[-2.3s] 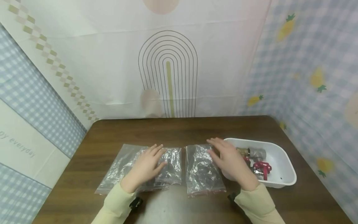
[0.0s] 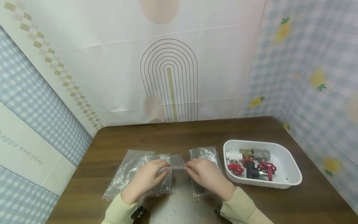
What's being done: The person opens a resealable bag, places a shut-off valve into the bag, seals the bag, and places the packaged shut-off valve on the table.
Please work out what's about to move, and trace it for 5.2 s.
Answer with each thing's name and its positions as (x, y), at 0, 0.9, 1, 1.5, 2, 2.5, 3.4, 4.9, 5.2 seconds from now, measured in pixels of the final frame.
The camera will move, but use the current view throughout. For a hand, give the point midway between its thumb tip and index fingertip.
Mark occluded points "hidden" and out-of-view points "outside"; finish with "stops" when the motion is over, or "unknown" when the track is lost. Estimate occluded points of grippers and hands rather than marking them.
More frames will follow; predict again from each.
left hand: (172, 169) (173, 158) (175, 159) (180, 160) (182, 161) (183, 160) (187, 163) stops
right hand: (186, 168) (190, 162) (191, 162) (190, 163) (186, 165) (185, 165) (187, 159) (185, 163) (198, 155)

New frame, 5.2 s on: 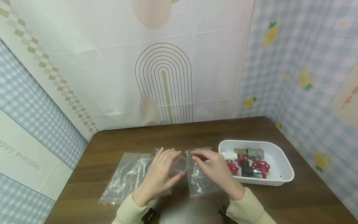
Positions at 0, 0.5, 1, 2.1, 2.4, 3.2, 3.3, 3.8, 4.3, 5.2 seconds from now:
brass shut-off valve with red handwheel: (241, 156) (241, 156) (241, 156) (240, 155) (240, 155) (239, 154) (239, 154) (238, 151) (239, 149) (236, 147)
right hand: (194, 156) (228, 145) (238, 154) (240, 162) (239, 162) (239, 160) (238, 159) (238, 157) (239, 154) (238, 151)

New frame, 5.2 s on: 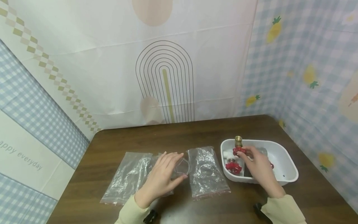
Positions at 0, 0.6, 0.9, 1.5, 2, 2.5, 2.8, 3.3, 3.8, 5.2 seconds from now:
small clear resealable bag: (176, 167) (175, 166) (177, 166) (178, 168) (179, 169) (180, 171) (181, 172) (184, 172) (186, 174) (187, 170)
brass shut-off valve with red handwheel: (239, 147) (220, 146) (206, 160) (197, 170) (196, 171) (195, 172) (196, 172) (197, 174) (198, 175) (199, 171)
left hand: (186, 166) (186, 165) (188, 164) (190, 164) (191, 166) (193, 168) (196, 170) (199, 173) (200, 175) (196, 170)
right hand: (240, 151) (225, 154) (213, 165) (204, 174) (205, 173) (204, 172) (204, 171) (204, 172) (203, 172) (204, 168)

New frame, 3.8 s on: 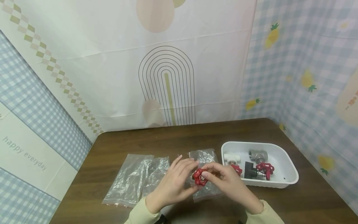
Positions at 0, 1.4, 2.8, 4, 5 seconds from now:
small clear resealable bag: (186, 174) (187, 171) (191, 180) (192, 181) (195, 183)

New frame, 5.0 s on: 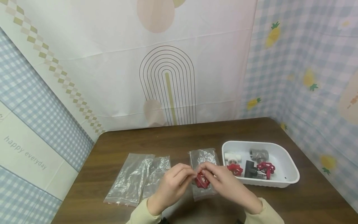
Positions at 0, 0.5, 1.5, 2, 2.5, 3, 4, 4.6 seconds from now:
brass shut-off valve with red handwheel: (201, 180) (199, 179) (198, 181) (197, 181) (197, 184) (196, 182) (199, 187) (188, 185)
left hand: (197, 174) (195, 171) (192, 170) (193, 171) (192, 172) (192, 172) (191, 172) (185, 169)
right hand: (201, 173) (197, 173) (196, 177) (197, 178) (197, 181) (197, 180) (197, 186) (201, 187)

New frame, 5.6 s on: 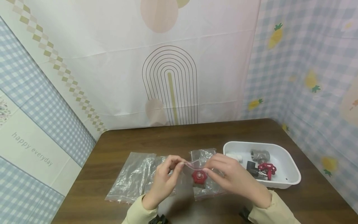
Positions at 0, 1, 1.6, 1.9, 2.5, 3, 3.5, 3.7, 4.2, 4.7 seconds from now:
small clear resealable bag: (194, 176) (195, 176) (194, 177) (192, 184) stops
brass shut-off valve with red handwheel: (199, 179) (198, 179) (193, 179) (193, 188) (198, 187) (198, 187) (195, 188) (195, 188) (194, 186) (195, 184)
left hand: (185, 163) (188, 166) (190, 168) (194, 174) (196, 174) (195, 174) (195, 173) (194, 173) (193, 170) (192, 169)
right hand: (205, 171) (207, 170) (205, 168) (196, 175) (197, 174) (197, 174) (196, 175) (196, 175) (194, 173) (195, 172)

